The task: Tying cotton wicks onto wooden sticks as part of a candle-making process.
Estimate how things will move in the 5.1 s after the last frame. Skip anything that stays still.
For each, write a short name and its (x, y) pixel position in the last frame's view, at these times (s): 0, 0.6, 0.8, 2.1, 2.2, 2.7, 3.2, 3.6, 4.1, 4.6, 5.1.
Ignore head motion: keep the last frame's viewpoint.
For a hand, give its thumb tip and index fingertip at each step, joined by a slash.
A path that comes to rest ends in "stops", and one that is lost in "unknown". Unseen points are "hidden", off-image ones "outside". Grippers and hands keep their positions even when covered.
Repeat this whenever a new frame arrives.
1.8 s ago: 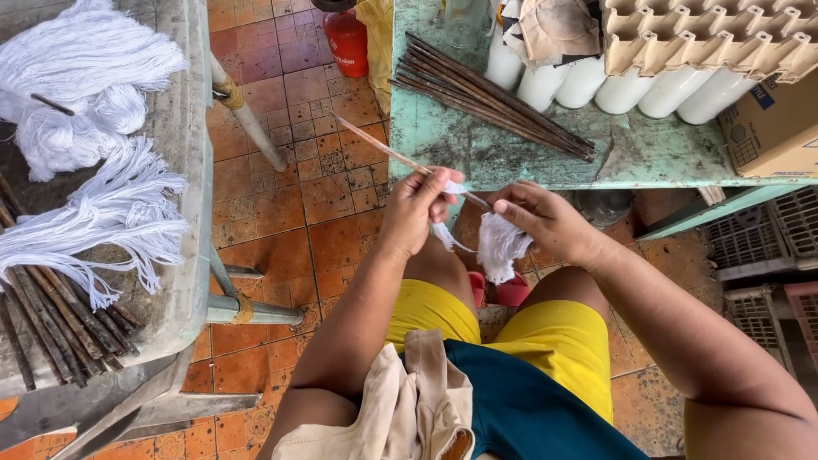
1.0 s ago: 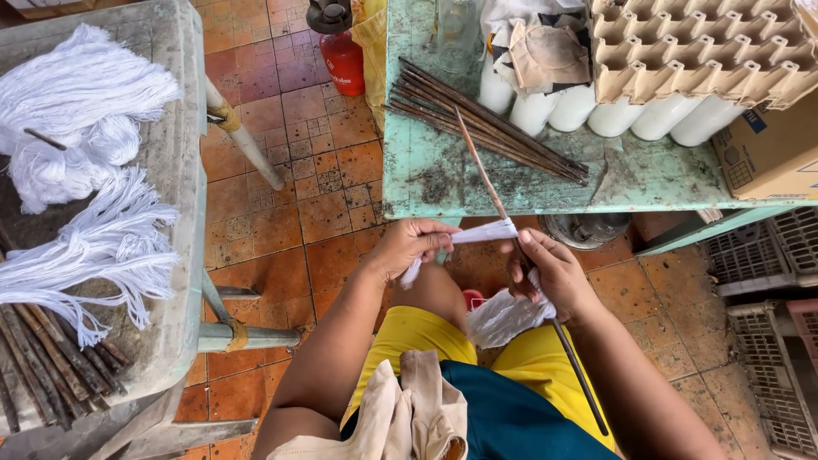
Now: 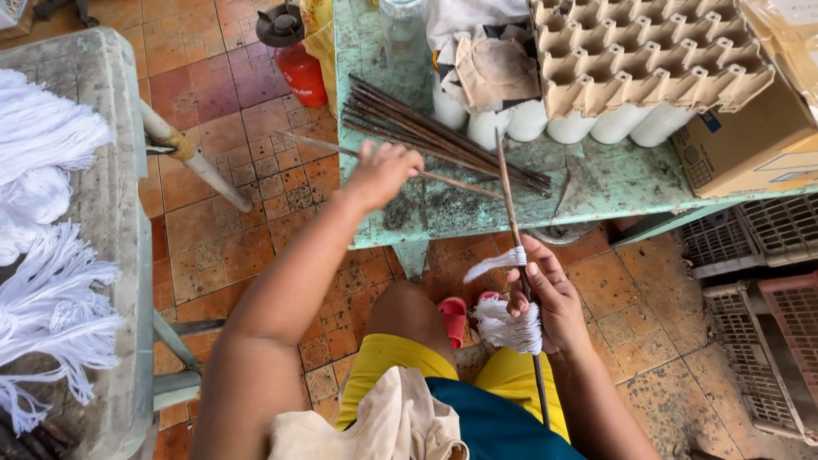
pointed wooden stick: (524, 275) (450, 318) (452, 320) (422, 308) (408, 325) (433, 285) (382, 319) (367, 283) (395, 240) (400, 234) (393, 225)
large bundle of white cotton wicks: (510, 326) (456, 399) (460, 403) (438, 361) (420, 372) (443, 355) (394, 366) (402, 336) (404, 289) (414, 298) (417, 307)
pointed wooden stick: (390, 164) (287, 209) (285, 211) (408, 200) (315, 155) outside hidden hidden hidden hidden hidden
small bunch of white cotton wicks: (496, 263) (423, 329) (426, 329) (387, 270) (339, 263) outside hidden hidden hidden hidden hidden
left hand: (418, 174)/(417, 174) (309, 172)/(267, 192) (305, 175)/(264, 196) (350, 301)/(352, 277) (301, 283)/(299, 260) outside (158, 291)/(174, 261) (252, 249)/(280, 251) (340, 235)/(358, 223) (400, 270)/(401, 255) (390, 271)/(396, 265)
right hand: (531, 267)/(524, 242) (465, 327)/(429, 305) (464, 328)/(428, 300) (400, 284)/(391, 257) (381, 299)/(368, 264) (423, 270)/(397, 248) (347, 290)/(322, 271) (409, 311)/(399, 233) (408, 272)/(397, 231) (407, 254)/(409, 245) (411, 257)/(417, 255)

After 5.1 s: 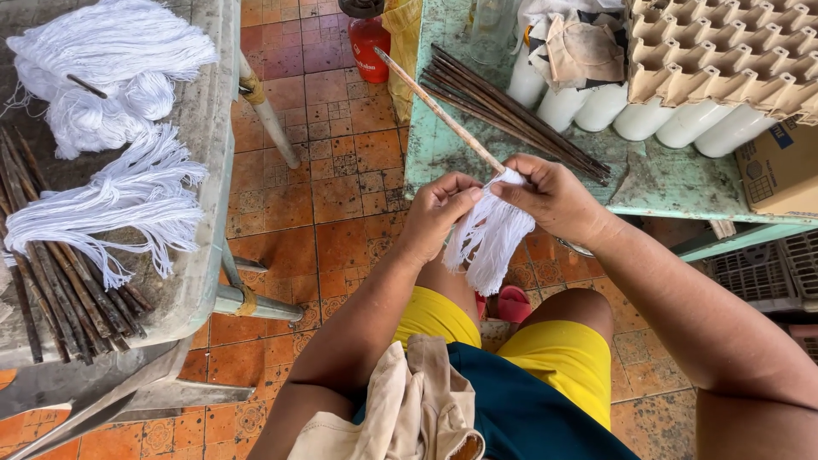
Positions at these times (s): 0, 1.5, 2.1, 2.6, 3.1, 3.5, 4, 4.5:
pointed wooden stick: (486, 156) (497, 167) (496, 167) (495, 168) (490, 171) stops
small bunch of white cotton wicks: hidden (451, 207) (453, 207) (453, 207) (456, 201) (455, 197) (456, 195) (445, 178)
left hand: (479, 192)/(482, 191) (480, 194)/(479, 194) (483, 197)/(482, 192) (485, 201)/(482, 193) (488, 207)/(482, 198) (467, 176)/(469, 177) (462, 178)/(458, 178) (451, 168)/(454, 169)
right hand: (496, 187)/(501, 187) (500, 189)/(502, 196) (498, 193)/(501, 196) (497, 195)/(501, 197) (495, 195)/(500, 200) (495, 198)/(498, 204) (496, 199)/(501, 206) (499, 203)/(494, 194)

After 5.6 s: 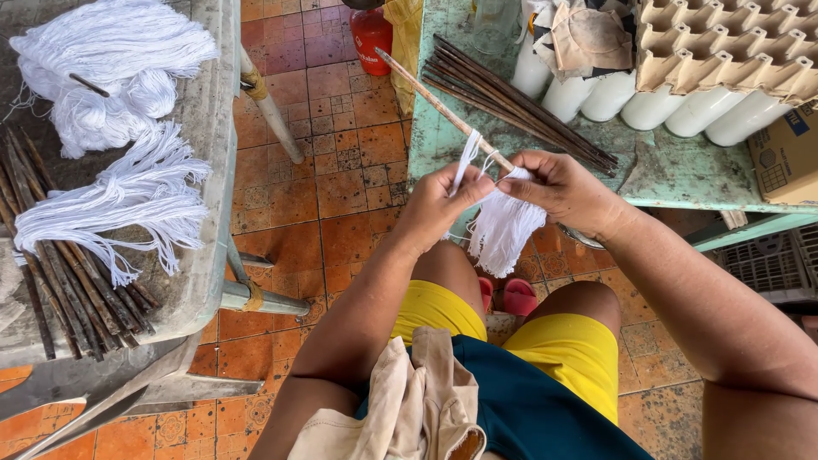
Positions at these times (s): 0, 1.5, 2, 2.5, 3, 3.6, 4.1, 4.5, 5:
left hand: (488, 185)/(482, 191) (483, 176)/(481, 194) (484, 177)/(478, 194) (460, 162)/(469, 168) (489, 194)/(487, 184) (484, 178)/(485, 172) (499, 197)/(493, 192) (462, 157)/(469, 159) (487, 172)/(481, 174)
right hand: (501, 184)/(503, 183) (502, 184)/(507, 190) (500, 188)/(504, 193) (503, 187)/(499, 179) (511, 178)/(512, 168) (509, 184)/(513, 184) (505, 187)/(510, 189) (509, 189)/(513, 188) (513, 174)/(500, 158)

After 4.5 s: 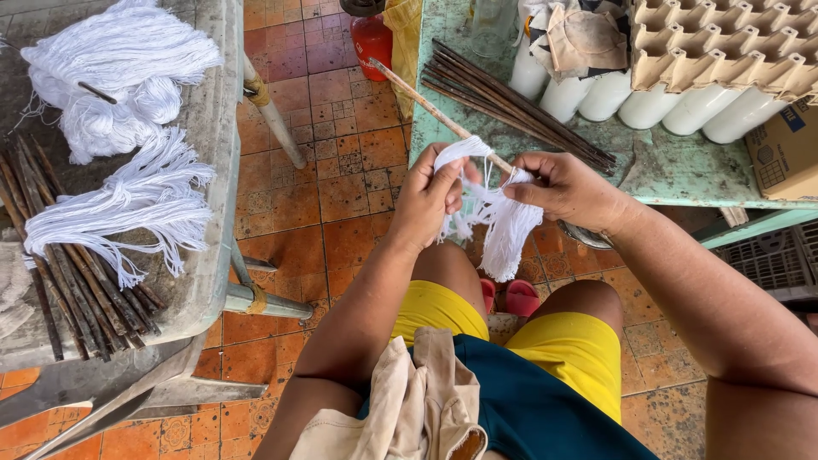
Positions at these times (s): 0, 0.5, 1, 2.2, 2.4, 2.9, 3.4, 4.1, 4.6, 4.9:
pointed wooden stick: (493, 157) (494, 159) (548, 223) (556, 252) (560, 256) (575, 251) (564, 259) (550, 262) (549, 268) (605, 258)
large bundle of white cotton wicks: (509, 227) (506, 228) (519, 261) (542, 280) (546, 281) (555, 282) (554, 294) (541, 329) (540, 331) (558, 306)
pointed wooden stick: hidden hidden hidden hidden hidden (533, 112) (405, 59) (418, 113) (427, 113) (509, 179)
small bunch of white cotton wicks: (455, 172) (461, 171) (464, 198) (548, 209) (549, 215) (556, 216) (541, 229) (518, 249) (519, 252) (563, 231)
left hand: (459, 158)/(466, 159) (484, 172)/(478, 175) (418, 230)/(414, 228) (544, 119)/(542, 116) (549, 125)/(544, 122) (550, 98)/(555, 87) (345, 2)/outside outside (354, 12)/(360, 13) (396, 123)/(400, 132)
right hand: (506, 188)/(509, 188) (509, 174)/(497, 159) (536, 205)/(533, 222) (557, 225)/(538, 216) (560, 231)/(545, 223) (577, 234)/(576, 210) (567, 245)/(549, 206) (558, 257)/(523, 229) (554, 257)/(512, 233) (615, 239)/(584, 191)

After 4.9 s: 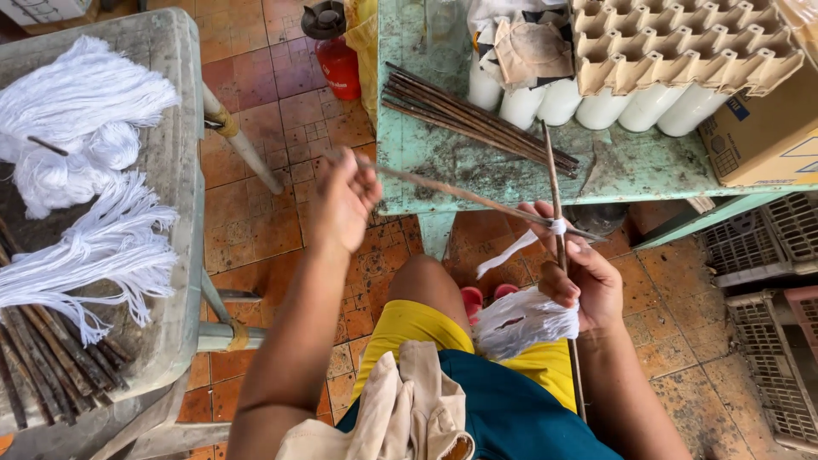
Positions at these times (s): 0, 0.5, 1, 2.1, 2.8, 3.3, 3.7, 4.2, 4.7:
pointed wooden stick: (564, 268) (507, 280) (458, 274) (419, 265) (428, 188) (436, 187) (444, 187) (446, 194) (447, 197)
large bundle of white cotton wicks: (524, 321) (486, 311) (456, 292) (389, 293) (411, 227) (434, 234) (431, 250) (446, 243) (445, 247)
pointed wooden stick: (467, 195) (472, 231) (341, 156) hidden hidden hidden hidden hidden hidden
small bunch of white cotton wicks: (521, 244) (460, 245) (375, 188) hidden hidden hidden hidden hidden hidden
left hand: (348, 151)/(354, 159) (377, 241)/(385, 232) (285, 277)/(282, 262) (323, 199)/(336, 191) (429, 207)/(408, 173) (409, 206)/(415, 204) (412, 202)/(420, 200) (394, 191)/(407, 195) (410, 194)/(416, 194)
right hand: (570, 249)/(538, 203) (482, 217)/(463, 235) (415, 235)/(397, 194) (351, 239)/(334, 212) (431, 196)/(415, 183) (428, 204)/(439, 207) (434, 203)/(445, 208) (439, 209)/(448, 214) (441, 215)/(449, 219)

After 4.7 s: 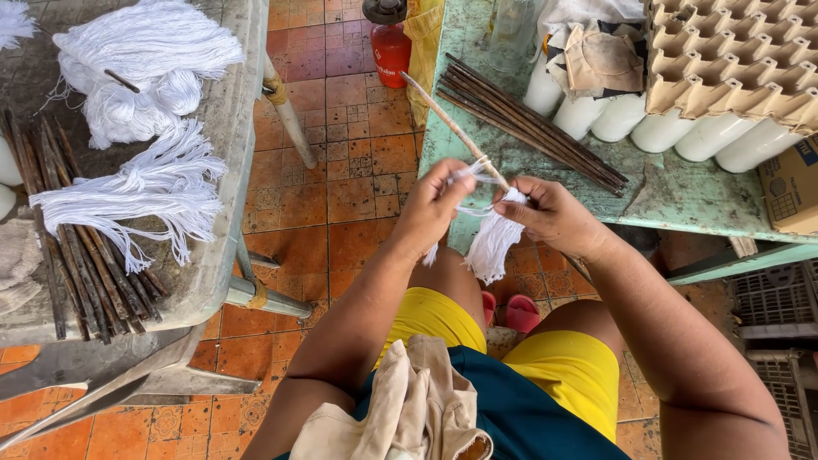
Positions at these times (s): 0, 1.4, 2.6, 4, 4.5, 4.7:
small bunch of white cotton wicks: (454, 189) (453, 173) (466, 169) (475, 190) (470, 200) (469, 195)
left hand: (468, 180)/(474, 181) (456, 157)/(464, 160) (477, 173)/(481, 180) (491, 191)/(493, 192) (499, 207)/(497, 205) (496, 205)/(494, 199)
right hand: (497, 205)/(504, 210) (502, 208)/(506, 210) (509, 208)/(509, 198) (512, 210)/(517, 209) (512, 212)/(513, 201) (515, 205)/(517, 201)

